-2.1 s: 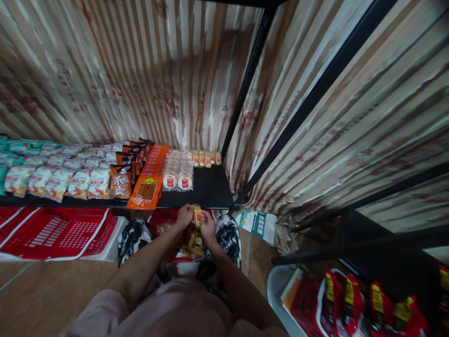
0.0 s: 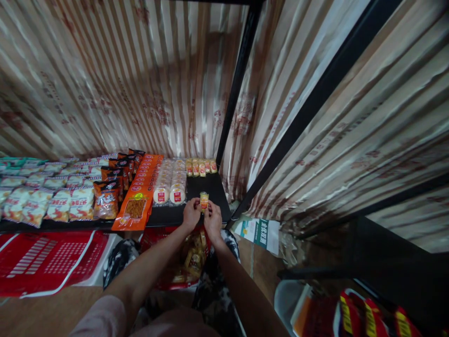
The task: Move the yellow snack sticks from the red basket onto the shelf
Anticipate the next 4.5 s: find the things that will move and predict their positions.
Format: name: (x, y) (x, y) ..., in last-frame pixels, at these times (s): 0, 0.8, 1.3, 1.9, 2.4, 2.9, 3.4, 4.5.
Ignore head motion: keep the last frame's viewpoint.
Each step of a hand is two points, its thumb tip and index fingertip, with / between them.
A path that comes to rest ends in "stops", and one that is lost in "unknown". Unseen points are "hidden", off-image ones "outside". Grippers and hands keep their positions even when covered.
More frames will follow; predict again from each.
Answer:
small yellow snack packet: (204, 201) (208, 192) (210, 186) (213, 178) (212, 172) (210, 171) stops
left hand: (199, 206)/(201, 202) (202, 201)/(204, 192) (205, 194)/(207, 189) (208, 185)/(211, 181) (209, 179)/(211, 176) (208, 179)/(209, 176) (205, 178)/(207, 174) (207, 180)/(210, 176)

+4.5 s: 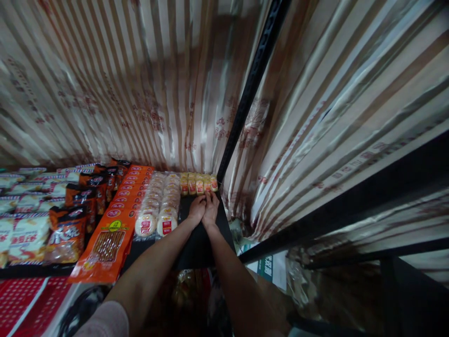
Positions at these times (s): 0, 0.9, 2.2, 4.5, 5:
left hand: (204, 203)/(208, 197) (194, 231)/(199, 226) (178, 282)/(185, 279) (168, 302)/(173, 297) (166, 298)/(171, 298)
right hand: (206, 201)/(205, 193) (195, 230)/(193, 220) (180, 281)/(177, 266) (175, 295)/(170, 299) (180, 295)/(173, 292)

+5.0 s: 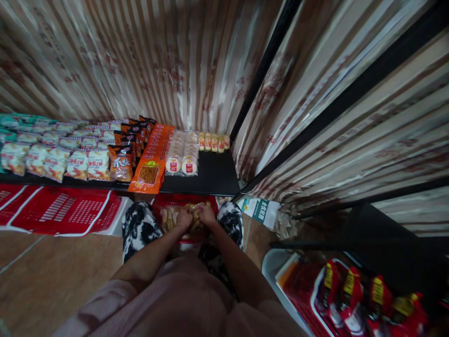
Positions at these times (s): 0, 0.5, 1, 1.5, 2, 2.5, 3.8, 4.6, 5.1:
small yellow snack packet: (195, 213) (196, 212) (199, 208) (201, 201) (202, 197) (204, 196) (211, 180) (217, 171) (221, 167)
right hand: (199, 211)/(194, 211) (200, 205)/(194, 205) (203, 201)/(198, 201) (206, 193)/(202, 191) (209, 190)/(206, 189) (212, 190)/(208, 189) (216, 183)/(212, 185) (221, 176)/(218, 175) (224, 172)/(223, 170)

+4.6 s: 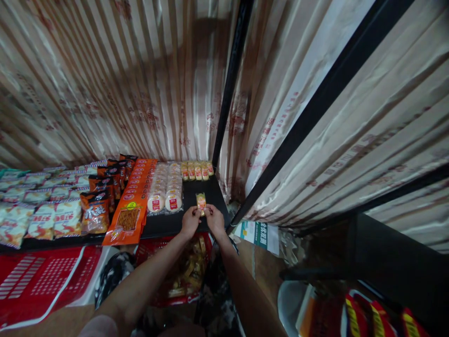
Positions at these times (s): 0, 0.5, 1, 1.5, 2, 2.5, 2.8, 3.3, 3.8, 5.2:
small yellow snack packet: (201, 203) (206, 197) (210, 193) (211, 190) (211, 185) (213, 176) (213, 172) stops
left hand: (199, 210)/(200, 209) (203, 204)/(204, 202) (204, 201)/(207, 196) (200, 193)/(205, 188) (206, 188)/(208, 179) (209, 184)/(211, 176) (208, 184)/(210, 177) (207, 184)/(210, 176) (208, 184)/(210, 176) (208, 190)/(208, 184)
right hand: (206, 209)/(204, 207) (210, 203)/(209, 200) (208, 196)/(212, 193) (210, 195)/(216, 190) (211, 190)/(216, 185) (212, 181)/(216, 178) (212, 177)/(214, 175) (212, 176)/(214, 172) (212, 178)/(211, 173) (210, 187)/(206, 182)

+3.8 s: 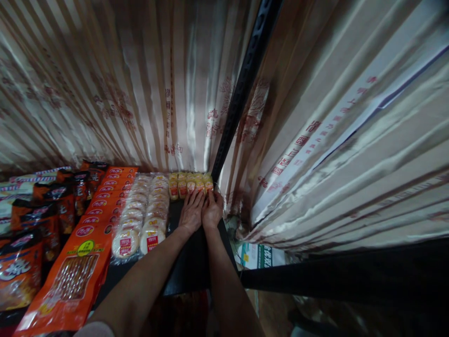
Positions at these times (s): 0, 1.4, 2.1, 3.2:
left hand: (204, 208)/(206, 196) (203, 219)/(203, 209) (184, 266)/(183, 250) outside/(164, 317)
right hand: (209, 199)/(209, 190) (207, 217)/(201, 207) (189, 265)/(180, 254) unknown

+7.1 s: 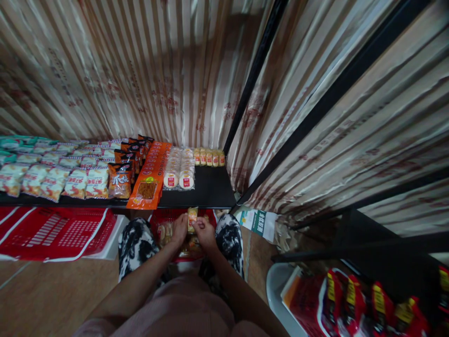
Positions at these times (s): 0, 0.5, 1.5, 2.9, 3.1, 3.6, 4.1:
small yellow snack packet: (192, 219) (200, 205) (204, 192) (205, 182) (206, 180) (206, 176) (205, 171)
left hand: (185, 216)/(189, 220) (195, 210)/(197, 209) (199, 197)/(201, 195) (199, 188)/(201, 185) (200, 185)/(202, 184) (201, 181)/(202, 179) (203, 176)/(203, 175)
right hand: (194, 222)/(194, 222) (202, 209)/(202, 206) (206, 198)/(207, 192) (206, 189)/(207, 182) (206, 187)/(207, 180) (206, 183)/(208, 177) (205, 178)/(206, 172)

